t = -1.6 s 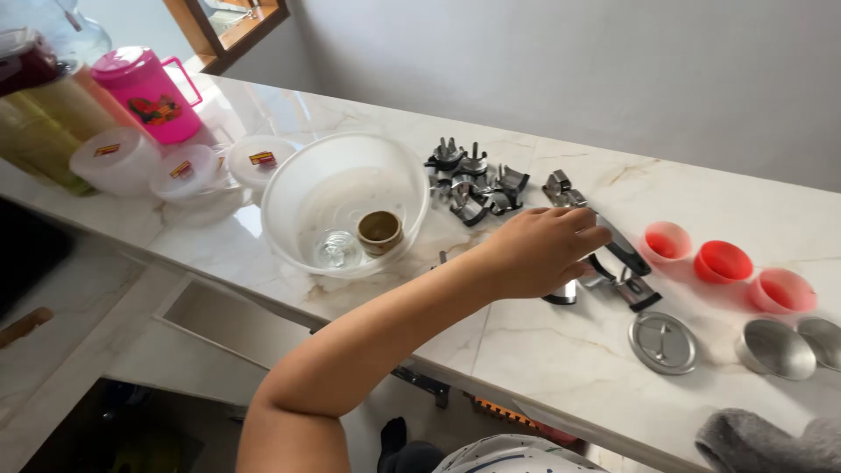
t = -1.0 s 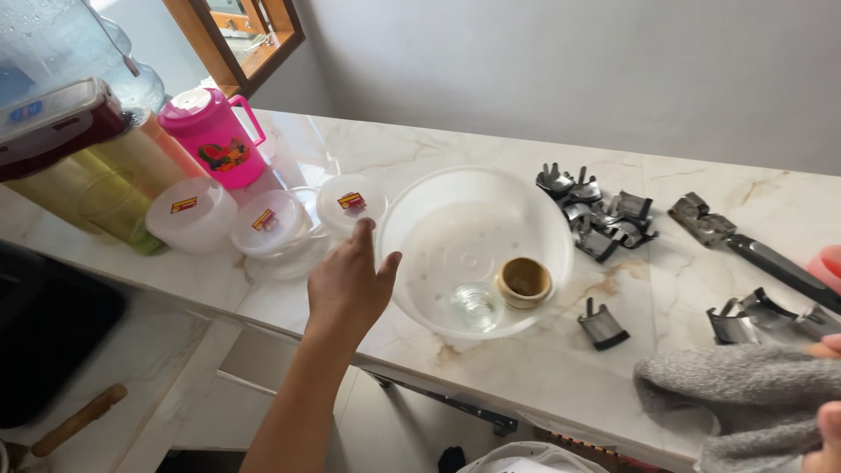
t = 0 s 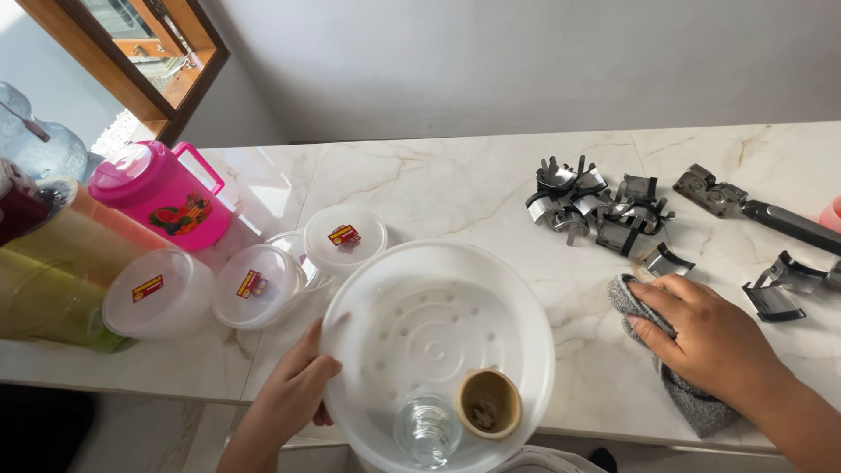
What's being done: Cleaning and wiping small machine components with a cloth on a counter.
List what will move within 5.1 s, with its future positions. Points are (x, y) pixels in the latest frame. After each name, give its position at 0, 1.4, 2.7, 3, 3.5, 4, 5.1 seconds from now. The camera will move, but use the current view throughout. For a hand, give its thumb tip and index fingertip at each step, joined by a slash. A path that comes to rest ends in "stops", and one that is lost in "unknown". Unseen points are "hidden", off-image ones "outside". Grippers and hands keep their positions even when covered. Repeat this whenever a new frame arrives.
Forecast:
grey cloth: (650, 328) (680, 300) (535, 302) (467, 226) (457, 244) (660, 354) (771, 368)
white plastic basin: (436, 355) (482, 263) (503, 291) (506, 298) (508, 295) (518, 301) (460, 273)
left hand: (329, 366)/(347, 316) (573, 364)/(519, 264) (508, 421)/(534, 336) (511, 420)/(539, 333) (513, 414)/(532, 327) (509, 426)/(542, 338) (494, 385)/(523, 304)
right hand: (635, 326)/(637, 290) (659, 318)/(660, 267) (555, 308)/(528, 288) (493, 225)/(478, 221) (476, 237)/(460, 241) (663, 336)/(613, 319) (724, 400)/(748, 352)

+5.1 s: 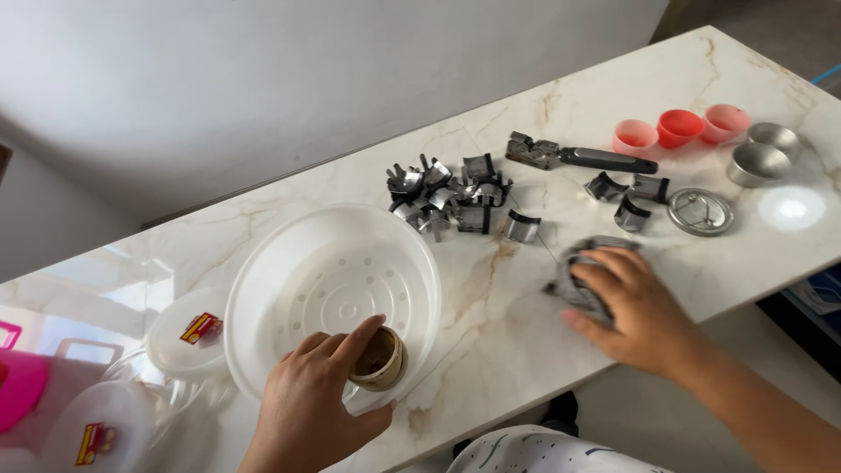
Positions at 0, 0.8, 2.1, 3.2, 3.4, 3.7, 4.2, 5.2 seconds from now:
grey cloth: (585, 276) (556, 284) (810, 154) (722, 81) (798, 125) (833, 196) (811, 216) (632, 293)
small steel cup: (758, 164) (758, 164) (758, 164) (743, 160) (773, 132) (759, 133) (810, 179) (427, 280)
small steel cup: (774, 139) (774, 139) (774, 139) (774, 139) (774, 139) (776, 135) (837, 180) (432, 286)
left hand: (383, 407)/(379, 317) (566, 344)/(548, 258) (793, 218)/(769, 165) (754, 182)/(755, 164) (769, 158)/(778, 145) (780, 164)/(763, 155) outside/(824, 194) (441, 298)/(415, 311)
right hand: (566, 318)/(567, 271) (566, 337)/(549, 302) (815, 191)/(791, 169) (722, 105)/(705, 87) (793, 155)/(773, 132) (828, 230)/(818, 201) (806, 235)/(805, 206) (621, 319)/(617, 280)

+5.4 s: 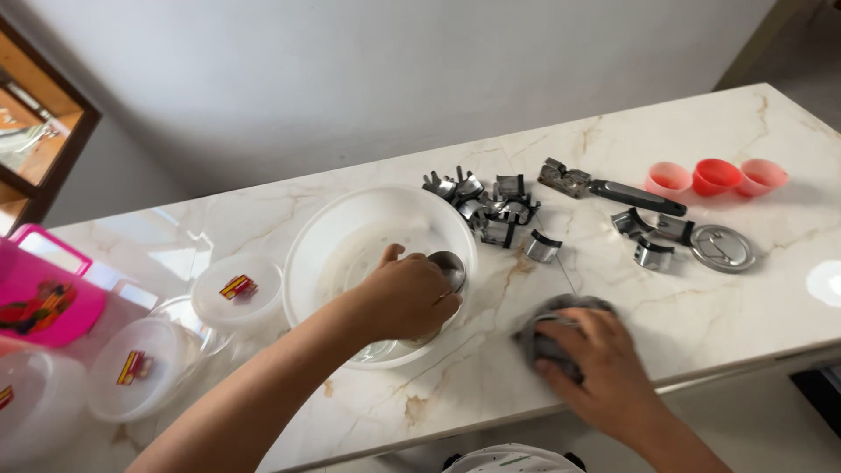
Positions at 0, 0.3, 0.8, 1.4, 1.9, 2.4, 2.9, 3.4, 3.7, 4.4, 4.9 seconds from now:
grey cloth: (555, 334) (542, 323) (542, 312) outside outside outside outside (800, 235) (704, 116) (724, 113) (746, 190)
small steel cup: (447, 271) (444, 269) (453, 272) (465, 274) stops
pale red plastic cup: (668, 179) (668, 179) (668, 179) (668, 179) (646, 196) (686, 178) (730, 134) (731, 171) (678, 166) (494, 267) (448, 240)
bright red plastic cup: (716, 176) (716, 176) (716, 176) (716, 176) (716, 176) (716, 176) (752, 133) (758, 166) (718, 158) (528, 262) (457, 241)
pale red plastic cup: (762, 176) (762, 176) (762, 176) (762, 176) (762, 176) (762, 176) (762, 176) (738, 179) (700, 171) (527, 266) (456, 246)
left hand: (449, 297)/(424, 319) (450, 299)/(435, 310) (515, 245)/(486, 246) (664, 190)/(652, 158) (633, 185)/(635, 188) (678, 159)/(674, 160) (749, 152)/(724, 130) (738, 193)/(731, 155) (697, 179)/(674, 155) (520, 267)/(496, 253) (461, 255)/(446, 227)
right hand: (540, 369)/(539, 329) (533, 355)/(529, 319) (536, 353)/(529, 321) outside outside outside outside (802, 263)/(781, 242) (676, 128)/(669, 112) (711, 118)/(711, 102) unknown

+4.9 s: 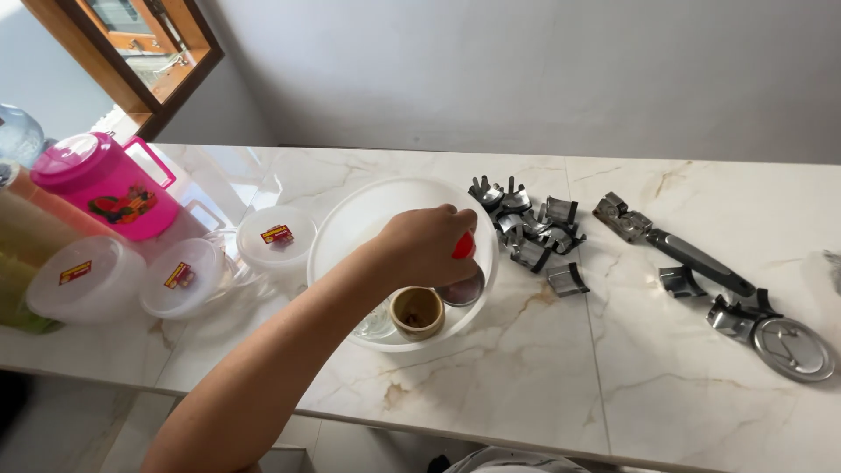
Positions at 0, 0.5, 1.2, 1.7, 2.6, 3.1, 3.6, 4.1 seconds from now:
grey cloth: outside (824, 444) (755, 398) outside hidden hidden (797, 413) (586, 378)
pale red plastic cup: (463, 244) (462, 273) stops
black-handled can opener: (670, 244) (670, 244) (665, 245) (799, 207) (385, 192) (394, 233) (394, 255) (394, 255)
left hand: (469, 263)/(467, 232) (471, 252)/(469, 221) (654, 261)/(671, 248) (832, 203)/(819, 210) (412, 203)/(404, 190) (407, 227)/(395, 218) (411, 230)/(384, 199) (617, 325)/(623, 265)

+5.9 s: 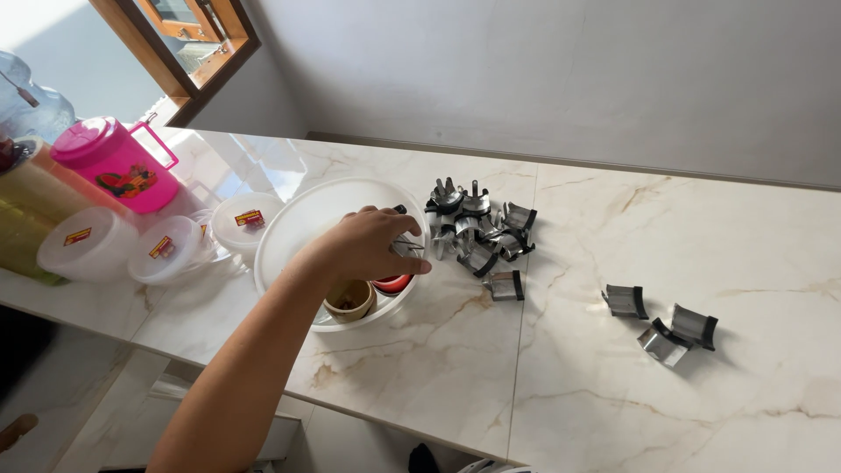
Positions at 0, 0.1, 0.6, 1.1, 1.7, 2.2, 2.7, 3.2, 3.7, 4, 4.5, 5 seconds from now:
grey cloth: hidden hidden hidden outside (816, 420) (739, 295) (659, 296) (529, 264) (426, 204) (468, 227) (569, 221) (594, 220)
round steel lid: (407, 246) (406, 242) (378, 234) stops
curved metal clip with black edge: (692, 326) (692, 326) (692, 326) (692, 326) (691, 329) (744, 255) (657, 251) (392, 235) (316, 194) (304, 205) (288, 220) (276, 232)
left hand: (423, 259)/(413, 235) (420, 242)/(415, 229) (380, 202)/(384, 203) (411, 219)/(412, 205) (674, 322)/(663, 306) (709, 270)/(744, 250) (623, 239)/(669, 222) (393, 236)/(414, 198) (326, 210)/(332, 194) (324, 225)/(327, 226) (309, 239)/(299, 238) (406, 259)/(409, 231)

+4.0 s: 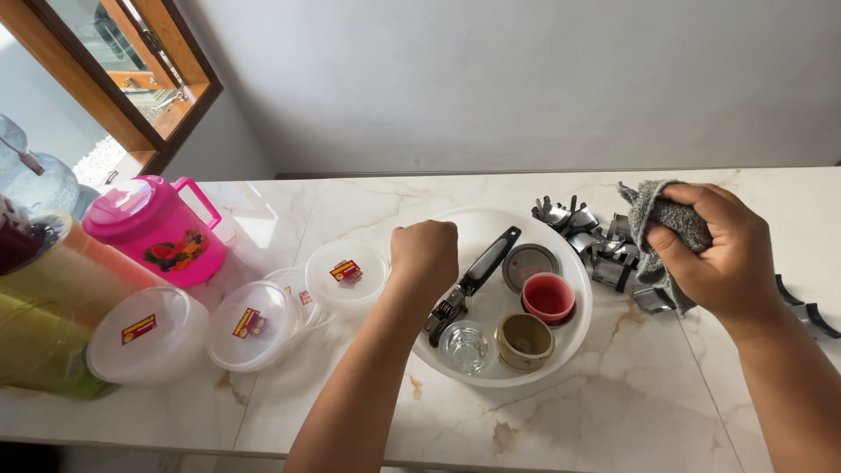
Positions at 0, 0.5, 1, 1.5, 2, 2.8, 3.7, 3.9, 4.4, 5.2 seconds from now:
grey cloth: (668, 234) (779, 213) (804, 210) (757, 233) (630, 271) (684, 338) (661, 355) (672, 329) (698, 320) (732, 269)
curved metal clip with black edge: (512, 236) (460, 256) (423, 270) stops
curved metal clip with black edge: (653, 300) (653, 300) (653, 300) (675, 294) (608, 260) (673, 282) (657, 309) (660, 312) (607, 239) (442, 300)
left hand: (434, 258)/(437, 258) (430, 275)/(416, 276) (564, 279)/(556, 249) (661, 295)/(651, 291) (591, 228)/(626, 223) (659, 276)/(662, 252) (670, 279)/(640, 224) (677, 284)/(654, 230) (604, 246)/(589, 252) (554, 258)/(539, 220)
right hand: (660, 231)/(665, 194) (786, 202)/(799, 165) (811, 197)/(829, 165) (768, 229)/(770, 189) (628, 286)/(621, 260) (659, 326)/(641, 319) (633, 352)/(616, 336) (643, 341)/(624, 318) (701, 296)/(675, 280) (763, 234)/(740, 207)

